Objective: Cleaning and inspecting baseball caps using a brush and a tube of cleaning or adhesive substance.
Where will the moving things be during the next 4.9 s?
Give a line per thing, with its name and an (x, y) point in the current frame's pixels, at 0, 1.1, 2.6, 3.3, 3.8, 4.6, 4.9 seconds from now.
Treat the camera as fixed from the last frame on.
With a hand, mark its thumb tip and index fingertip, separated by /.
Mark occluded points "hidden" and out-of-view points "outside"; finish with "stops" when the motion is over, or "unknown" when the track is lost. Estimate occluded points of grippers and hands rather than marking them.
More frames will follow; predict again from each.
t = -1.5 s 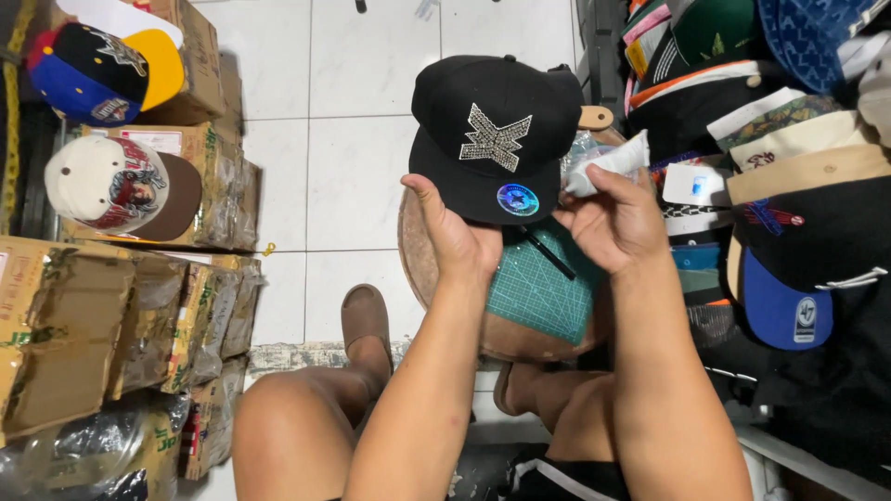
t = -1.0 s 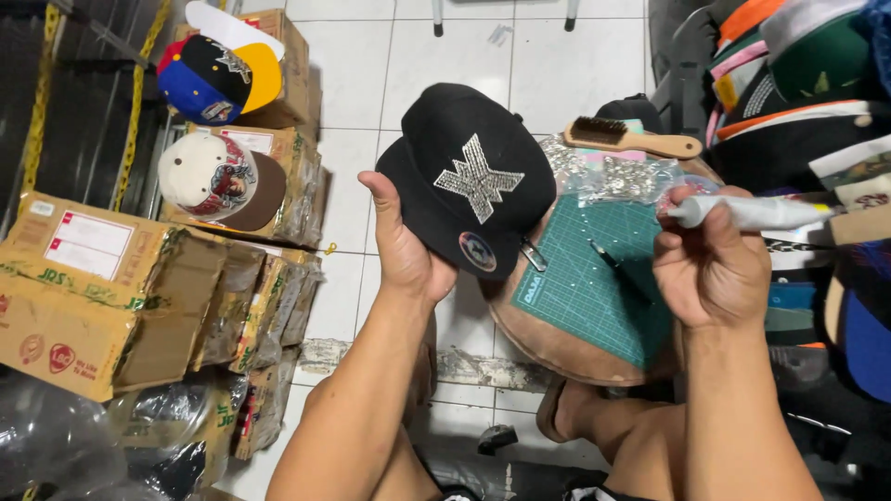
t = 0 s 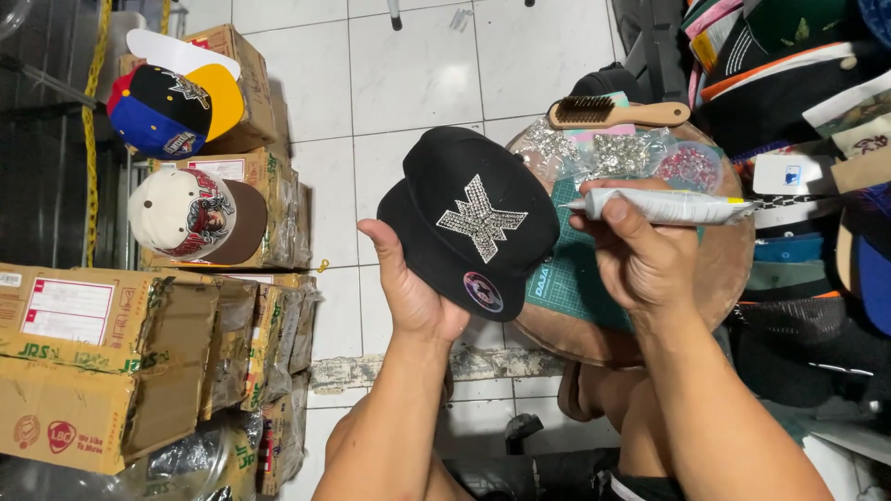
black cap with rhinestone logo: (469, 218) (481, 199) (472, 195) (479, 177) (463, 160) (457, 138) (473, 133)
white glue tube: (663, 207) (696, 199) (686, 195) (733, 185) (809, 182) (818, 183) (797, 177)
left hand: (362, 213)/(436, 171) (396, 217)/(441, 168) (418, 238)/(445, 175) (411, 215)/(443, 171) (389, 199)/(422, 156) (377, 188)/(413, 144) (395, 184)/(434, 139)
right hand: (610, 206)/(613, 189) (643, 196)/(645, 179) (629, 188)/(631, 181) (681, 170)/(674, 161) (767, 160)/(743, 154) (780, 169)/(763, 165) (762, 169)/(742, 171)

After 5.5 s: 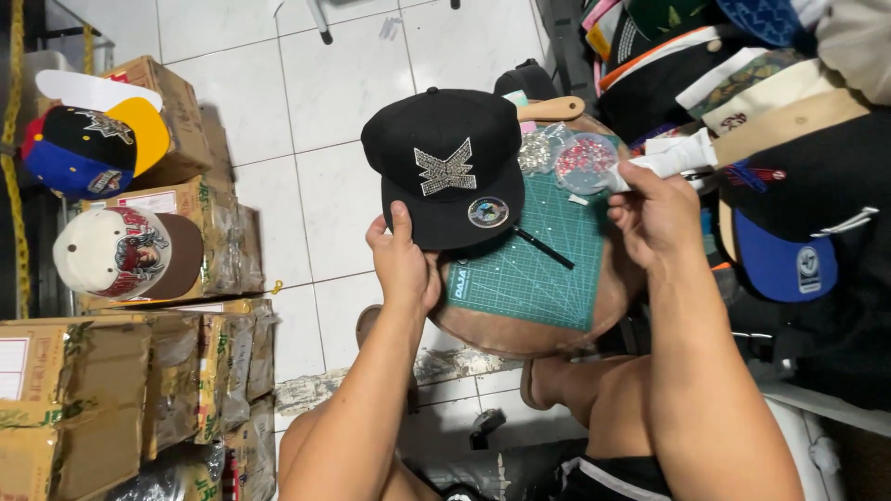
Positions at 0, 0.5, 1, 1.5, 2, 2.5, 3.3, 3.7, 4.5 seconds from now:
black cap with rhinestone logo: (444, 166) (464, 202) (464, 215) stops
white glue tube: (664, 161) (652, 170) (644, 177) (569, 240) (574, 244) (574, 244) (614, 228) (550, 247) (546, 257)
small white tube cap: (578, 199) (578, 199) (578, 199) (578, 199) (573, 204) (583, 215) (679, 186) (601, 223) (584, 234)
left hand: (396, 204)/(388, 216) (434, 245)/(406, 248) (401, 251)/(406, 236) (378, 231)/(365, 230) (376, 247)/(359, 243) (512, 290)/(536, 280) (588, 243)/(613, 216) (559, 261)/(554, 202) (549, 271)/(556, 224)
right hand: (620, 163)/(629, 173) (610, 174)/(619, 172) (604, 189)/(615, 186) (578, 277)/(583, 251) (576, 210)/(583, 204) (590, 221)/(593, 224) (686, 188)/(678, 182) (612, 212)/(599, 216) (594, 220)/(580, 225)

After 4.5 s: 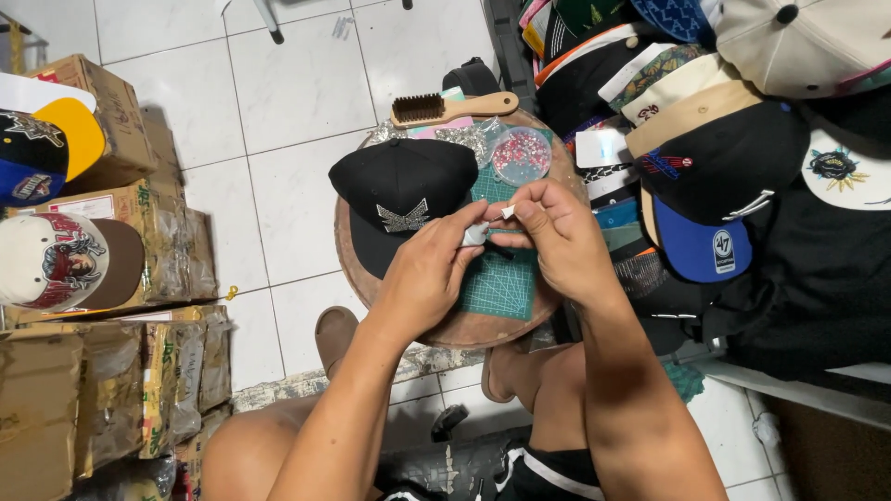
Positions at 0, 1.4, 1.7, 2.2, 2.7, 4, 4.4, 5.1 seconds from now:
white glue tube: (475, 235) (478, 233) (478, 234) (476, 238) (517, 251) (554, 237) (548, 241) (546, 247)
small white tube cap: (508, 212) (510, 212) (510, 213) (498, 220) (528, 243) hidden (546, 191) (539, 195)
left hand: (479, 249)/(484, 203) (483, 246)/(488, 199) (483, 248)/(488, 200) (477, 251)/(482, 202) (523, 268)/(488, 178) (564, 274)/(519, 186) (423, 285)/(409, 276) (386, 239)/(362, 247)
right hand: (521, 199)/(511, 205) (525, 198)/(515, 203) (523, 199)/(515, 203) (502, 212)/(493, 209) (526, 219)/(545, 257) (568, 201)/(556, 190) (555, 216)/(555, 202) (517, 195)/(517, 191)

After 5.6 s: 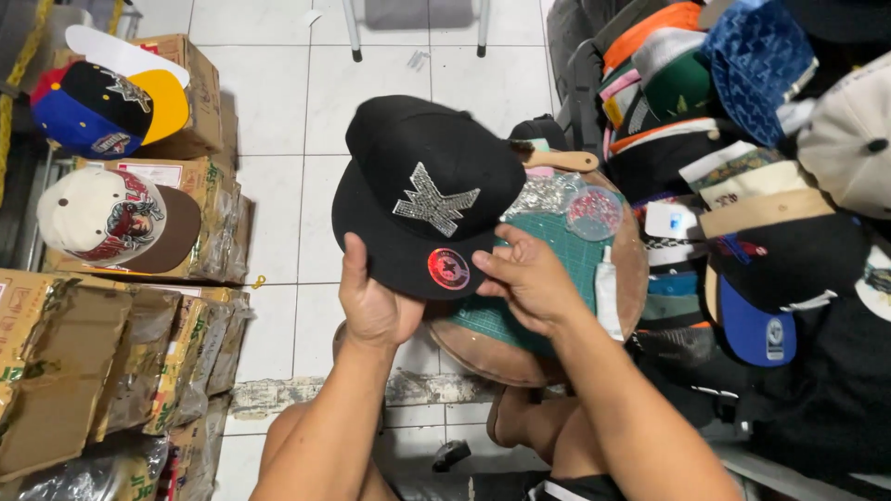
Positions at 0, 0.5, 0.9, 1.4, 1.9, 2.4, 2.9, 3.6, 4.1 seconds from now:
black cap with rhinestone logo: (427, 193) (342, 178) (322, 183) (332, 235) (308, 423) outside (341, 452) outside (376, 500)
wooden brush: (554, 159) (526, 157) (536, 131) (452, 272) (584, 230) (407, 400) (427, 287) (314, 453) (371, 313)
left hand: (346, 228)/(390, 185) (262, 220)/(324, 165) (244, 226)/(308, 166) (216, 267)/(299, 206) (145, 447)/(283, 313) outside/(318, 384) (253, 466)/(344, 343) (213, 409)/(361, 377) (238, 390)/(389, 372)
right hand: (478, 257)/(487, 235) (546, 173)/(534, 150) (558, 144)/(565, 126) (489, 279)/(472, 246) (605, 258)/(625, 212) (459, 389)/(471, 334) (526, 303)/(515, 256) (391, 393)/(360, 331) (431, 296)/(411, 254)

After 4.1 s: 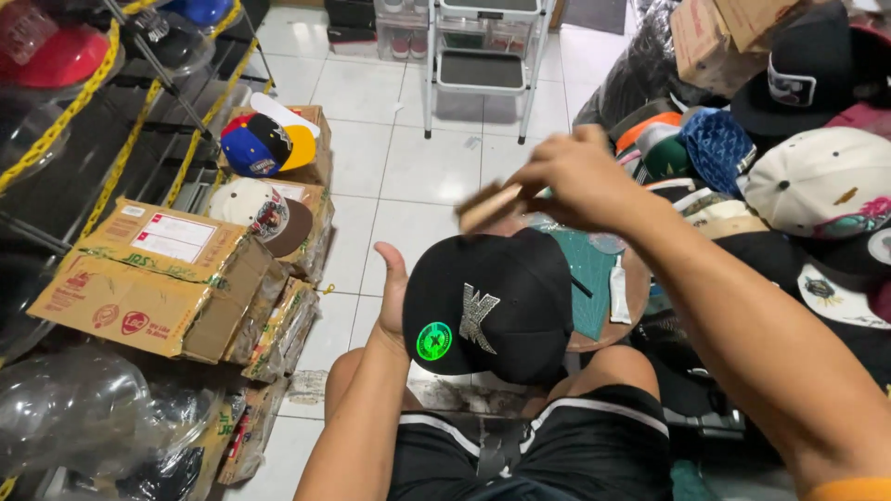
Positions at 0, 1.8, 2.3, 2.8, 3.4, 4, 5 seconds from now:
black cap with rhinestone logo: (490, 306) (378, 215) (384, 224) (411, 249) (386, 245) (404, 240) (442, 245)
wooden brush: (497, 205) (392, 292) (393, 369) (526, 223) (570, 291) (602, 279) (601, 293)
left hand: (407, 254)/(494, 254) (295, 282)/(339, 237) (298, 282)/(340, 236) (323, 288)/(364, 242) (292, 295)/(334, 240) (281, 300)/(309, 256) (421, 257)/(388, 210)
right hand: (522, 213)/(514, 188) (421, 299)/(407, 283) (425, 342)/(414, 331) (528, 248)/(535, 231) (583, 311)/(584, 304) (607, 292)/(604, 289) (468, 288)/(469, 293)

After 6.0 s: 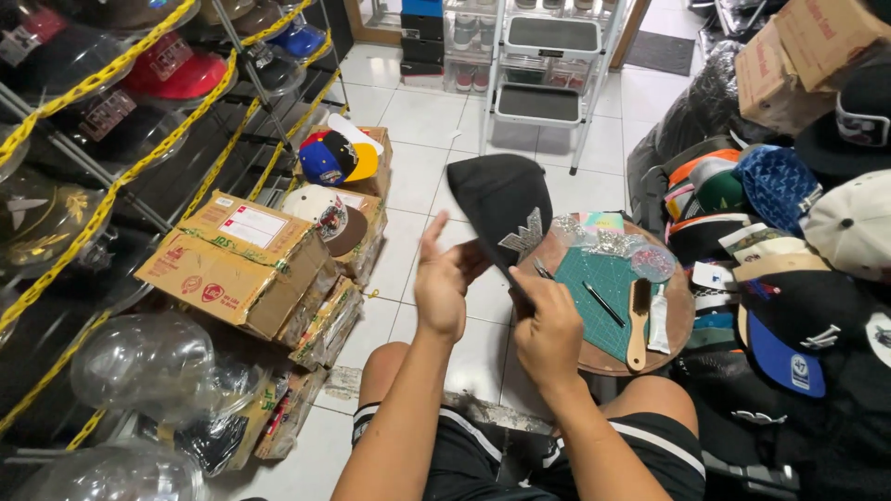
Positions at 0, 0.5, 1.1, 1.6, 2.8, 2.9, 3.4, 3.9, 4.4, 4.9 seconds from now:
black cap with rhinestone logo: (501, 216) (484, 263) (507, 310) (491, 284) (784, 324) (782, 327) (793, 326) stops
left hand: (432, 242)/(448, 212) (405, 260)/(458, 242) (426, 274)/(446, 251) (415, 276)/(442, 257) (515, 305)/(515, 304) (515, 303)/(508, 306) (495, 284)/(531, 272) (573, 367)/(554, 273) (499, 277)/(561, 271) (618, 292)/(596, 298)
right hand: (525, 295)/(511, 280) (604, 270)/(575, 262) (578, 250)/(574, 258) (561, 312)/(561, 304) (783, 375)/(802, 391) (778, 373)/(805, 402) (643, 335)/(673, 326) (559, 249)/(521, 245) (545, 333)/(551, 270) (750, 273)/(748, 266)

